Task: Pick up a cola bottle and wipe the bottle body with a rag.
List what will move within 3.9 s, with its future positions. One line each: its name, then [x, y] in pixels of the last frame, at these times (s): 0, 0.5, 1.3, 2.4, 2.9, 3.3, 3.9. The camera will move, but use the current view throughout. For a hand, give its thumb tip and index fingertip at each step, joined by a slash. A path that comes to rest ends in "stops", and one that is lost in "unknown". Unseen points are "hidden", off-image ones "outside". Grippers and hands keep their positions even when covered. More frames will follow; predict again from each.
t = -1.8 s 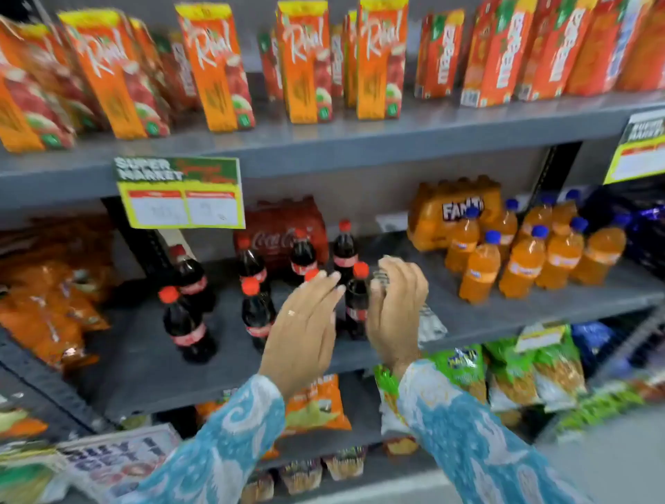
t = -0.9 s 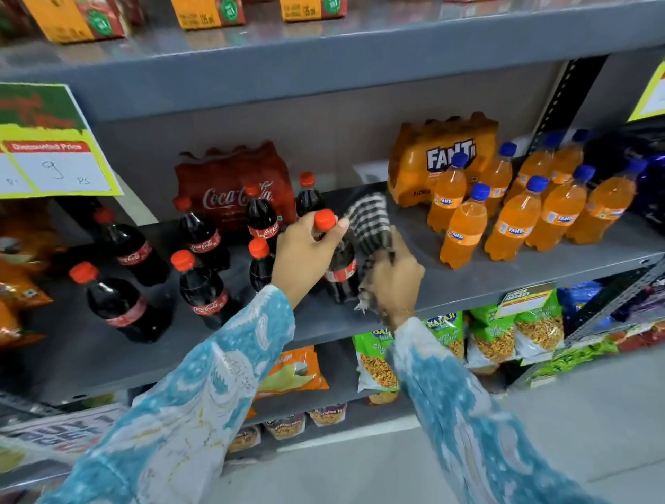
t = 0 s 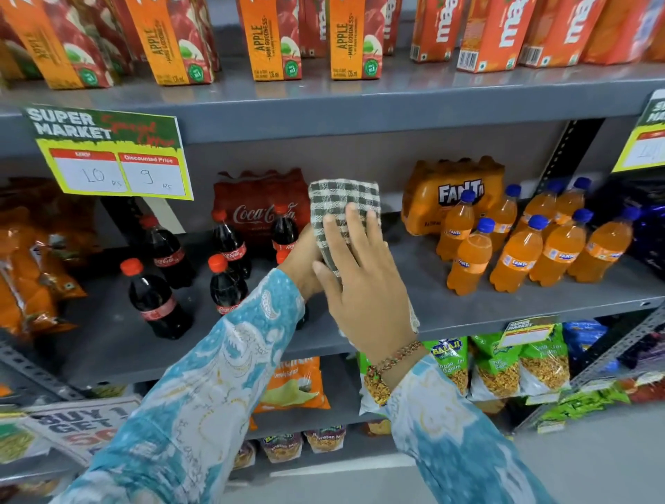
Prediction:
checkered rag: [382, 248] [343, 253] [392, 279] hidden hidden [332, 274] [339, 239]
small cola bottle with red cap: [348, 260] [349, 262] [352, 284] hidden hidden [341, 256] [343, 248]

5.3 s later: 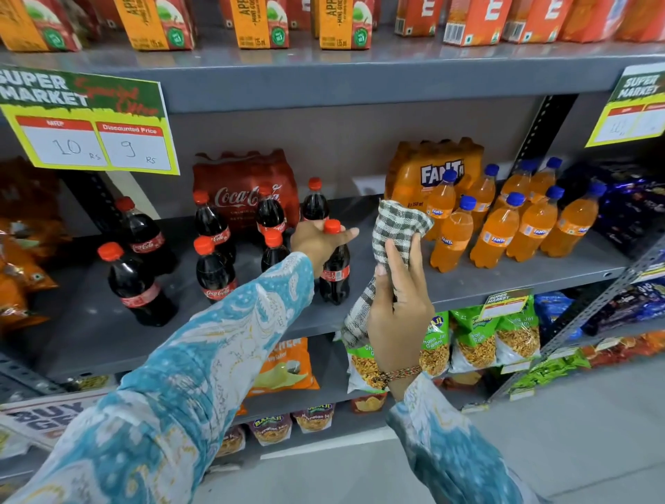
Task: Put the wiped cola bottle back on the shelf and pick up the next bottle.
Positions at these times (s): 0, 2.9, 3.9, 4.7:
checkered rag: [392, 244] [266, 282] [284, 280] [293, 268]
small cola bottle with red cap: [334, 266] [316, 263] stops
small cola bottle with red cap: [275, 260] [255, 275] [272, 264] [288, 262]
left hand: [361, 229]/[346, 232] [284, 193]/[285, 221] [308, 175]/[300, 204] [321, 176]/[311, 213]
right hand: [382, 267]/[388, 241] [293, 326]/[256, 308] [287, 319]/[277, 285] [289, 308]/[279, 278]

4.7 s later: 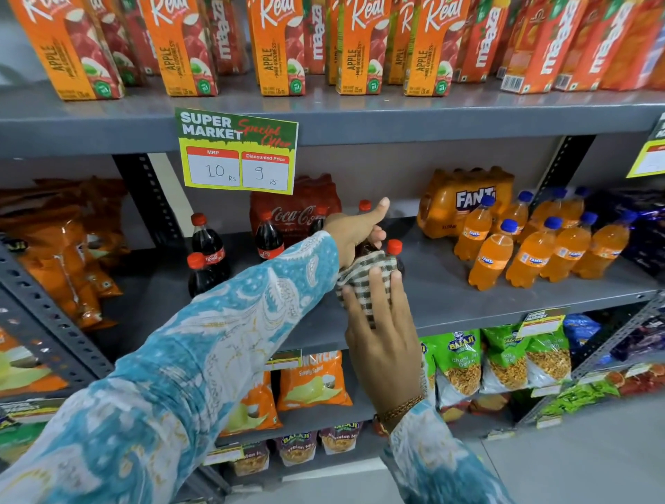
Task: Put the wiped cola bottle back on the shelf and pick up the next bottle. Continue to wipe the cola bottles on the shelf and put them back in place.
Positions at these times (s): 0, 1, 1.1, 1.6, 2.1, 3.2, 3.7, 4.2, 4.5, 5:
checkered rag: [366, 279] [351, 307] [345, 284] [345, 309] [348, 321] [388, 280] [360, 286] [346, 294] [328, 303] [268, 291]
small cola bottle with red cap: [367, 272] [353, 267] [352, 263] [348, 272] [344, 270] [336, 286] [328, 280] stops
small cola bottle with red cap: [288, 303] [288, 303] [288, 303] [288, 303] [288, 303] [288, 303] [288, 303] [277, 286] [271, 289] [258, 296]
left hand: [391, 199]/[380, 230] [362, 177]/[362, 209] [364, 176]/[365, 210] [364, 188]/[360, 217] [364, 190]/[355, 214] [367, 254]/[350, 233] [305, 233]/[289, 209] [309, 258]/[308, 249] [294, 232]/[289, 255] [297, 236]/[295, 257]
right hand: [362, 315]/[354, 286] [361, 345]/[346, 323] [353, 313]/[338, 290] [362, 348]/[342, 318] [356, 365]/[342, 340] [378, 294]/[388, 267] [353, 307]/[360, 279] [342, 317]/[347, 290] [320, 325]/[319, 298] [255, 323]/[258, 295]

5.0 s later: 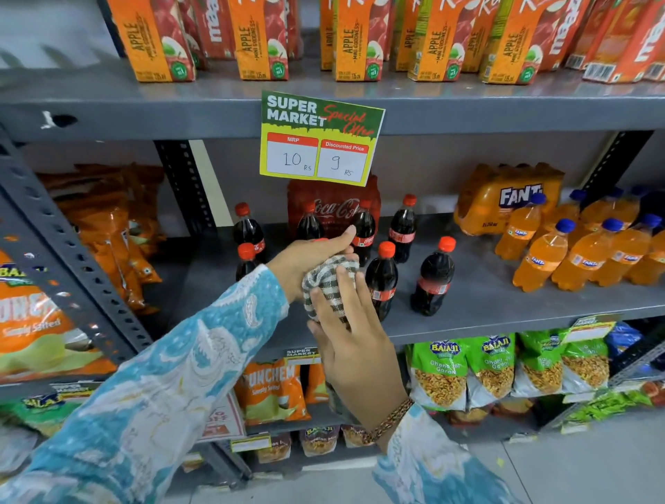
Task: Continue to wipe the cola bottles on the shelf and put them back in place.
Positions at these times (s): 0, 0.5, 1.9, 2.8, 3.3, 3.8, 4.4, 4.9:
checkered rag: [329, 286] [335, 298] [359, 316] [376, 308] [349, 284] [386, 305] [408, 292] [454, 287]
small cola bottle with red cap: [326, 291] [329, 280] [359, 279] [355, 273] [351, 272] [336, 277] [334, 287] [341, 284]
left hand: [356, 229]/[352, 251] [351, 215]/[346, 235] [369, 208]/[375, 229] [359, 200]/[363, 225] [369, 205]/[372, 230] [359, 223]/[354, 241] [363, 252]/[356, 249] [355, 244]/[336, 221]
right hand: [317, 318]/[317, 290] [345, 325]/[333, 302] [384, 356]/[356, 330] [387, 334]/[371, 315] [367, 314]/[343, 297] [388, 321]/[378, 301] [408, 301]/[403, 278] [458, 284]/[460, 262]

